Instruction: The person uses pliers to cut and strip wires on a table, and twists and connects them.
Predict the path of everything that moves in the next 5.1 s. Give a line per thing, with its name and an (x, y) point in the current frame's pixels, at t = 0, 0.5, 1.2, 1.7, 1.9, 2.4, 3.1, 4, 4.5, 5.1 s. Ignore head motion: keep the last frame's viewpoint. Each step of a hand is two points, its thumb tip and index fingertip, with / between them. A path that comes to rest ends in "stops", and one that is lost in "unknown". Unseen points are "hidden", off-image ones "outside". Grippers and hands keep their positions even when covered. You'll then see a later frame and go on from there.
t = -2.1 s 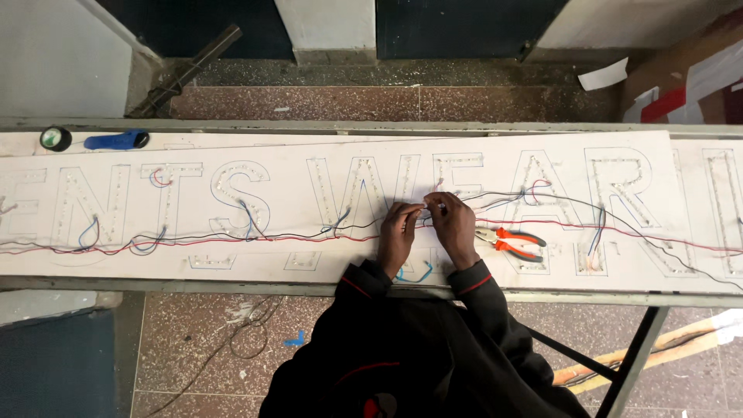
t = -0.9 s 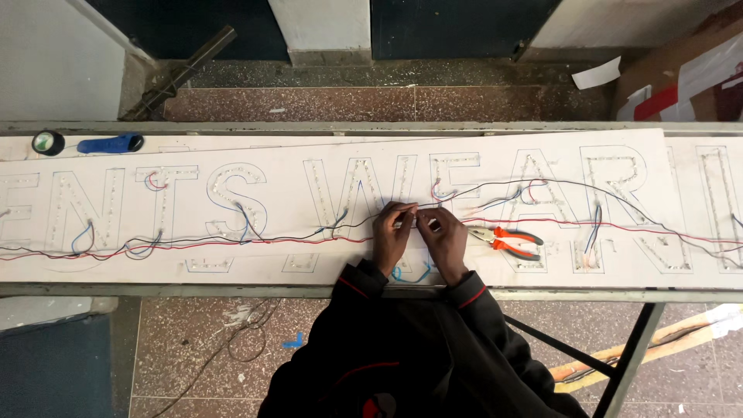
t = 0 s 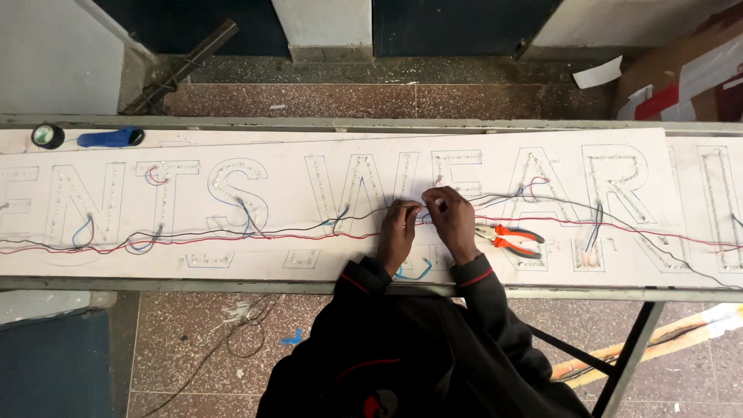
right hand: (425, 198)/(425, 199) (422, 208)/(415, 205) (423, 206)/(424, 215) (428, 219)/(424, 208) (423, 215)/(425, 208) (421, 204)/(423, 207) (420, 210)/(415, 207) (415, 212)/(416, 212) (417, 205)/(416, 206) (425, 204)/(424, 205)

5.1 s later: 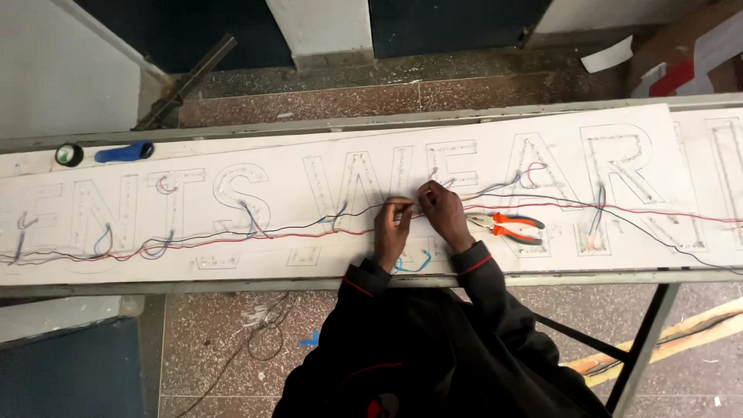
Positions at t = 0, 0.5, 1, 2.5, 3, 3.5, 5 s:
orange-handled pliers: (503, 225) (503, 225) (498, 224) (498, 239) (493, 253) (500, 232) (500, 201)
long red wire: (369, 230) (369, 230) (369, 230) (489, 199) (490, 201) (494, 197) (500, 183)
long black wire: (416, 202) (509, 168) stops
left hand: (412, 207)/(410, 202) (423, 232)/(428, 225) (479, 228)/(483, 224) (489, 200)/(488, 191) (489, 206)/(487, 204) (489, 201)/(484, 201) (460, 185)/(472, 176)
right hand: (421, 196)/(420, 196) (492, 235)/(499, 217) (503, 231)/(508, 221) (496, 241)/(495, 237) (496, 263)/(473, 249) (492, 242)/(490, 254) (501, 204)/(510, 209)

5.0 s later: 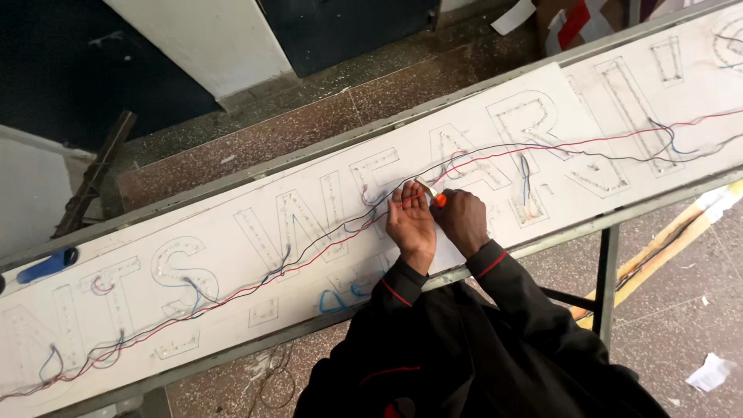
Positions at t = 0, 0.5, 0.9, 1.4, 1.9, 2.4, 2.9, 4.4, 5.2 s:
orange-handled pliers: (439, 200) (441, 195) (442, 197) (447, 199) (465, 226) (496, 211) (454, 218) (437, 209) (438, 207)
long red wire: (431, 186) (434, 185) (436, 185) (441, 183) (440, 213) (430, 222) (439, 204) (456, 198) (456, 198)
long black wire: (409, 179) (409, 179) (409, 179) (409, 179) (409, 179) (409, 179) (409, 179) (429, 196) (425, 197)
left hand: (391, 201)/(399, 190) (390, 194)/(399, 175) (391, 199)/(401, 178) (394, 205)/(405, 186) (410, 207)/(416, 202) (412, 217)/(433, 249) (390, 195)/(397, 188) (407, 209)/(398, 203) (415, 220)/(405, 203)
right hand: (436, 206)/(447, 208) (438, 197)/(446, 193) (437, 200)/(447, 196) (438, 202)/(447, 200) (465, 236)/(476, 241) (498, 227)/(502, 239) (448, 230)/(460, 237) (431, 213)/(445, 220) (434, 215)/(450, 217)

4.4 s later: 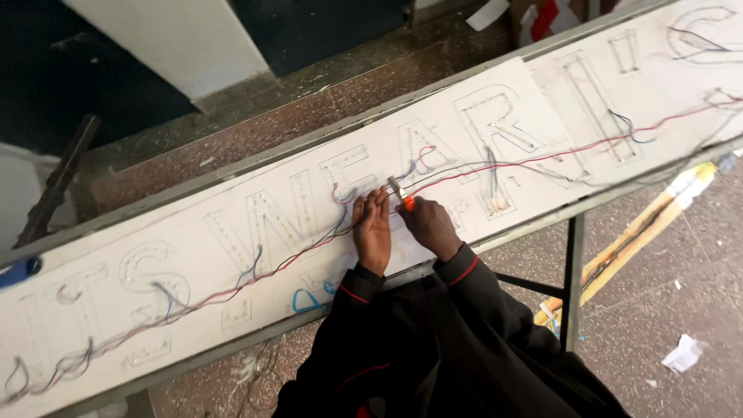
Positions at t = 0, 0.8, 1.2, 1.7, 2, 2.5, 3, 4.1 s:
orange-handled pliers: (406, 202) (408, 200) (406, 199) (414, 196) (420, 189) (461, 201) (493, 186) (496, 191)
long red wire: (412, 193) (412, 193) (412, 193) (412, 193) (412, 193) (412, 193) (405, 203) (395, 209)
long black wire: (391, 189) (388, 191) (389, 186) (385, 192) (387, 177) (369, 188) (382, 189) (391, 183)
left hand: (375, 204)/(366, 198) (384, 214)/(373, 198) (359, 196)/(362, 183) (365, 196)/(371, 193) (367, 193)/(373, 190) (353, 197)/(353, 192) (371, 216)/(357, 211) (371, 204)/(367, 203)
right hand: (401, 207)/(415, 213) (404, 209)/(420, 210) (401, 210)/(415, 211) (407, 202)/(419, 196) (416, 199)/(427, 192) (444, 208)/(466, 211) (478, 180)/(478, 174) (397, 199)/(403, 195)

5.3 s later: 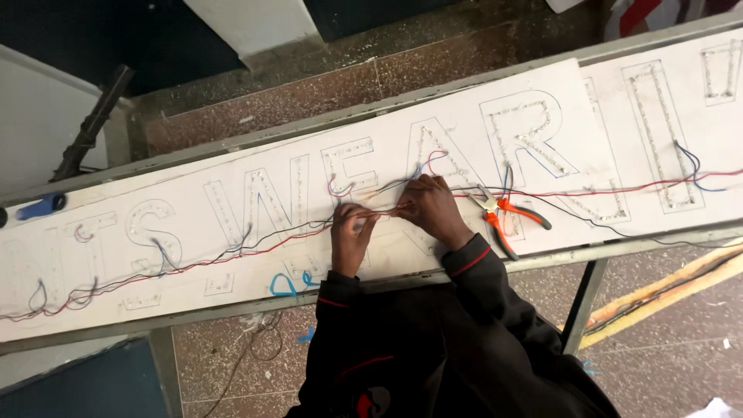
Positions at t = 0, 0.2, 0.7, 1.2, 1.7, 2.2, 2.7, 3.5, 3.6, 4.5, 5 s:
long red wire: (387, 212) (387, 211) (395, 209) (395, 209) (395, 209) (394, 204) (382, 214) (372, 219) (378, 217) (394, 229) (383, 219)
long black wire: (385, 186) (385, 186) (389, 197) (404, 192) (401, 199) (394, 194) (387, 196) (386, 189) stops
left hand: (379, 215)/(374, 216) (380, 213)/(374, 215) (363, 209)/(360, 204) (387, 204)/(384, 200) (391, 208)/(399, 209) (387, 203)/(374, 193) (381, 203)/(378, 202) (375, 208)/(371, 195) (388, 219)/(386, 207) (402, 236)/(396, 234) (402, 229)/(391, 216)
right hand: (392, 215)/(402, 208) (394, 213)/(406, 207) (410, 200)/(409, 186) (429, 191)/(431, 193) (401, 215)/(402, 205) (421, 220)/(439, 231) (403, 232)/(419, 241) (396, 208)/(398, 209) (403, 205)/(401, 206) (415, 217)/(413, 214) (389, 207)/(388, 208)

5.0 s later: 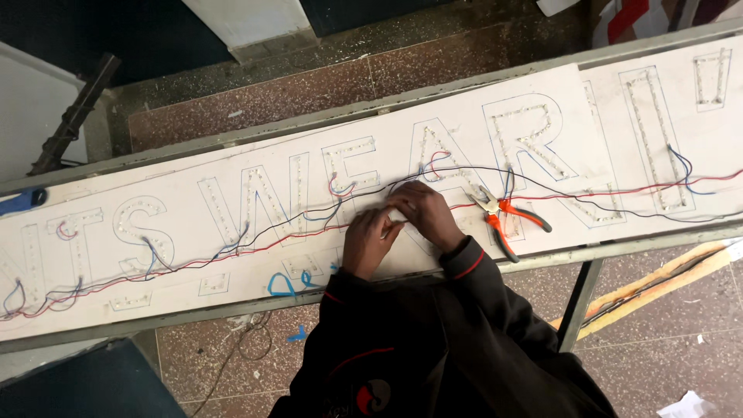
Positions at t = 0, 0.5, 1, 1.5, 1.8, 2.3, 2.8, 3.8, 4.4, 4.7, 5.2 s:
long red wire: (397, 212) (395, 218) (397, 212) (409, 224) (408, 217) (417, 203) (412, 200) (415, 199) (409, 201) (389, 196) (394, 198)
left hand: (403, 225)/(393, 211) (392, 210)/(382, 198) (404, 213)/(398, 213) (373, 192)/(375, 187) (398, 222)/(392, 211) (398, 215)/(404, 202) (398, 209)/(398, 204) stops
right hand: (392, 202)/(390, 203) (404, 202)/(405, 202) (397, 209)/(398, 206) (401, 211)/(405, 211) (404, 214)/(405, 212) (401, 212)/(404, 211) (398, 215)/(405, 212) (398, 211)/(404, 212) (401, 211)/(407, 205) (395, 204)/(400, 201) (405, 204)/(405, 201)

